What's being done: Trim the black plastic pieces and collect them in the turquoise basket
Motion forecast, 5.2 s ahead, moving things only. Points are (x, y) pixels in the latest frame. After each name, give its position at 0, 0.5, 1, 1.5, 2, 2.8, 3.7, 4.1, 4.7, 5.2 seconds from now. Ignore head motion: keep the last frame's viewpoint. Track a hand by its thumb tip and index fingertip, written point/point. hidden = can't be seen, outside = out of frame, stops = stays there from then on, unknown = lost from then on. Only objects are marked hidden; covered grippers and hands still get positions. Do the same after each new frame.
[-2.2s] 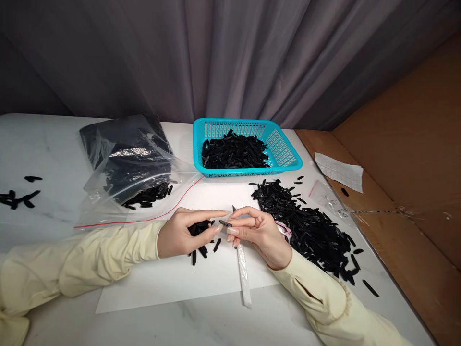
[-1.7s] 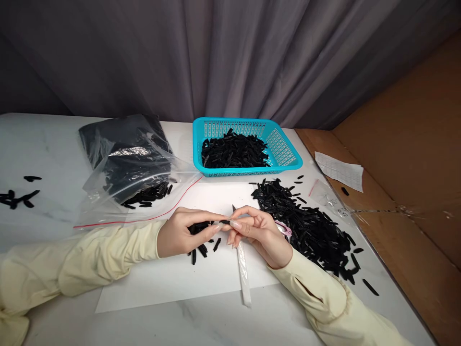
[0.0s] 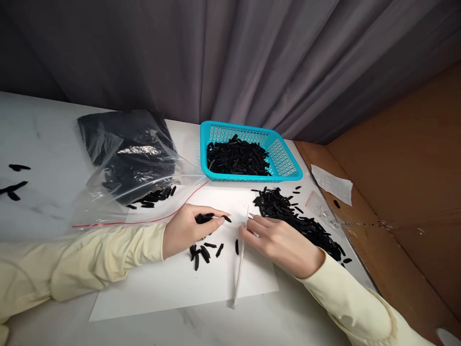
long blade with white wrapped handle: (241, 258) (273, 222) (299, 238) (295, 242) (312, 244) (270, 283) stops
small black plastic piece: (226, 218) (227, 220) (227, 223) (227, 225) (238, 219) hidden (229, 225) stops
handful of black plastic pieces: (204, 218) (205, 222) (205, 229) (204, 231) (205, 225) (209, 224) (206, 224) (206, 224) (207, 238) (203, 229)
left hand: (223, 218)/(230, 217) (223, 222)/(230, 219) (223, 228)/(232, 222) (223, 229)/(233, 222) (223, 224)/(231, 209) (225, 229)/(237, 209) (227, 228)/(237, 219) (226, 227)/(234, 218) (225, 236)/(241, 220) (224, 227)/(236, 212)
right hand: (252, 233)/(246, 238) (250, 238)/(250, 247) (244, 234)/(244, 233) (241, 232)/(247, 240) (253, 226)/(257, 235) (244, 227)/(222, 222) (241, 231)/(230, 232) (244, 231)/(235, 230) (240, 228)/(239, 224) (239, 233)/(232, 221)

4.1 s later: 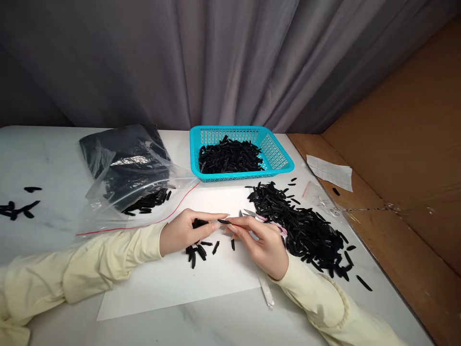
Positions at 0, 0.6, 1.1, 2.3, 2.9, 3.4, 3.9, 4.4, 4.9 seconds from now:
long blade with white wrapped handle: (259, 271) (259, 271) (259, 271) (259, 271) (259, 271) (259, 271) (259, 271) (259, 271) (251, 267)
small black plastic piece: (224, 221) (222, 224) (222, 222) (223, 223) (221, 225) (219, 229) (217, 234) (217, 232) (218, 225)
handful of black plastic pieces: (200, 223) (199, 235) (196, 227) (194, 231) (193, 231) (194, 229) (195, 231) (196, 228) (197, 217)
left hand: (218, 224)/(228, 215) (217, 232)/(231, 216) (215, 224)/(227, 208) (215, 226)/(228, 219) (214, 226)/(228, 218) (214, 225)/(221, 227) (216, 227)/(218, 235) (217, 225)/(215, 234) (219, 215)/(221, 226)
right hand: (235, 226)/(226, 226) (229, 223)/(229, 219) (228, 228)/(222, 217) (230, 227)/(228, 221) (230, 228)/(225, 223) (226, 230)/(229, 226) (223, 233)/(232, 232) (245, 221)/(247, 223) (246, 240)/(237, 234)

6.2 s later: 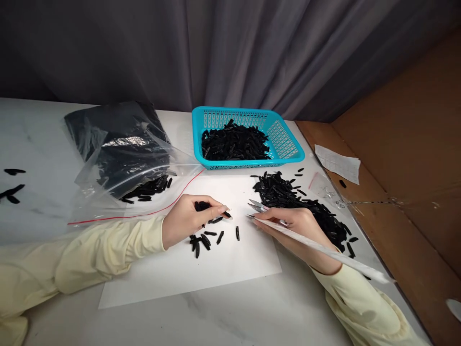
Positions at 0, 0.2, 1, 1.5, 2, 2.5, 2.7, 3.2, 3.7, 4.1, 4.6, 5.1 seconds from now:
long blade with white wrapped handle: (317, 247) (316, 244) (305, 261) (308, 256) (308, 260) (307, 257) (306, 258) (290, 279) (282, 268) (247, 250) (248, 258) (248, 258)
small black plastic piece: (225, 213) (227, 213) (227, 215) (227, 216) (227, 216) (227, 216) (227, 216) (227, 215) (228, 220) (228, 216) (234, 221) (235, 220)
handful of black plastic pieces: (202, 206) (203, 206) (203, 208) (203, 208) (204, 208) (204, 208) (204, 208) (203, 208) (205, 211) (202, 210) (203, 216) (202, 218)
left hand: (227, 206)/(228, 213) (227, 206)/(228, 214) (229, 207)/(228, 217) (229, 209)/(228, 217) (228, 208)/(228, 218) (229, 208)/(228, 217) (229, 208)/(228, 217) (229, 208)/(229, 218) (230, 212)/(229, 220) (227, 207)/(229, 215) (231, 215)/(235, 217) (229, 216)/(234, 208)
right hand: (259, 220)/(254, 225) (251, 225)/(246, 223) (240, 225)/(238, 231) (240, 223)/(237, 231) (240, 224)/(234, 229) (242, 224)/(234, 229) (241, 224)/(234, 229) (241, 226)/(234, 231) (243, 220)/(235, 216) (252, 215)/(240, 206) (237, 225)/(234, 229) (240, 222)/(234, 219)

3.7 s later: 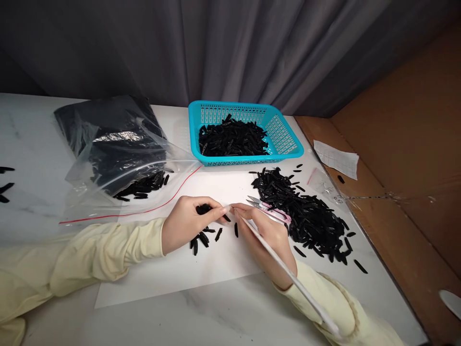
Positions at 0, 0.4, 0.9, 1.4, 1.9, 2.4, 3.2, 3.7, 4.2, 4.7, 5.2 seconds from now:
long blade with white wrapped handle: (281, 264) (246, 247) (246, 254) (246, 254) (246, 254) (246, 254) (273, 247) (293, 196) (297, 196) (321, 225) (258, 227)
small black plastic piece: (226, 217) (227, 213) (233, 218) (233, 217) (234, 216) (230, 215) (229, 210) (230, 213) (230, 213) (231, 199) hidden
left hand: (228, 209)/(227, 217) (225, 204)/(227, 212) (229, 212)/(233, 213) (227, 213)/(233, 205) (225, 212)/(234, 204) (225, 216)/(234, 211) (225, 213)/(231, 207) (225, 215)/(232, 209) (223, 214)/(229, 210) (223, 207)/(226, 203) (223, 206)/(231, 207)
right hand: (242, 216)/(233, 213) (251, 212)/(239, 203) (236, 222)/(232, 226) (238, 219)/(232, 216) (245, 220)/(235, 218) (239, 218)/(232, 215) (259, 221)/(260, 221) (253, 218)/(264, 223) (241, 212)/(240, 215) (243, 201)/(237, 206) (247, 192)/(239, 192)

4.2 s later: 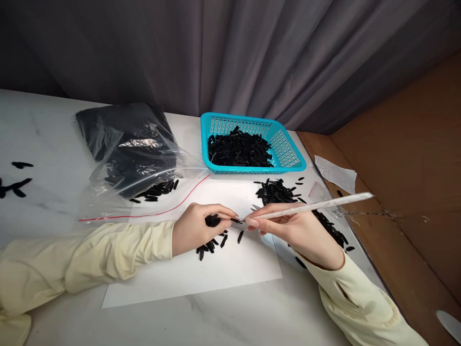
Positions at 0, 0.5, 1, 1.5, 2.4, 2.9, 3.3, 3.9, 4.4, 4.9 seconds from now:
long blade with white wrapped handle: (304, 209) (327, 237) (263, 235) (259, 227) (249, 210) stops
small black plastic piece: (236, 220) (240, 208) hidden hidden (238, 215) (235, 218) (237, 220) (244, 214) (235, 222) (236, 223)
left hand: (231, 221)/(236, 217) (231, 214)/(233, 211) (231, 214)/(237, 215) (227, 223)/(232, 231) (238, 220)/(243, 220) (235, 218)/(241, 218) (235, 221)/(239, 219) (232, 210)/(234, 208) (234, 214)/(234, 217) (235, 218)/(233, 218)
right hand: (250, 220)/(248, 223) (252, 210)/(245, 214) (254, 201)/(245, 201) (224, 221)/(220, 228) (250, 220)/(246, 215) (241, 225)/(240, 216) (246, 222)/(241, 219) (254, 219)/(252, 215) (246, 223)/(244, 220) (243, 229)/(245, 220)

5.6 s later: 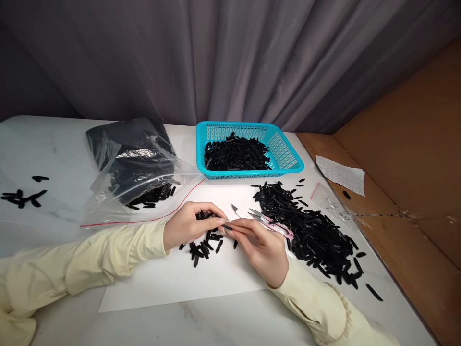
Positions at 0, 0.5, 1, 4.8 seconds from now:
left hand: (228, 220)/(225, 222) (227, 218)/(224, 218) (226, 218)/(226, 218) (225, 218)/(202, 241)

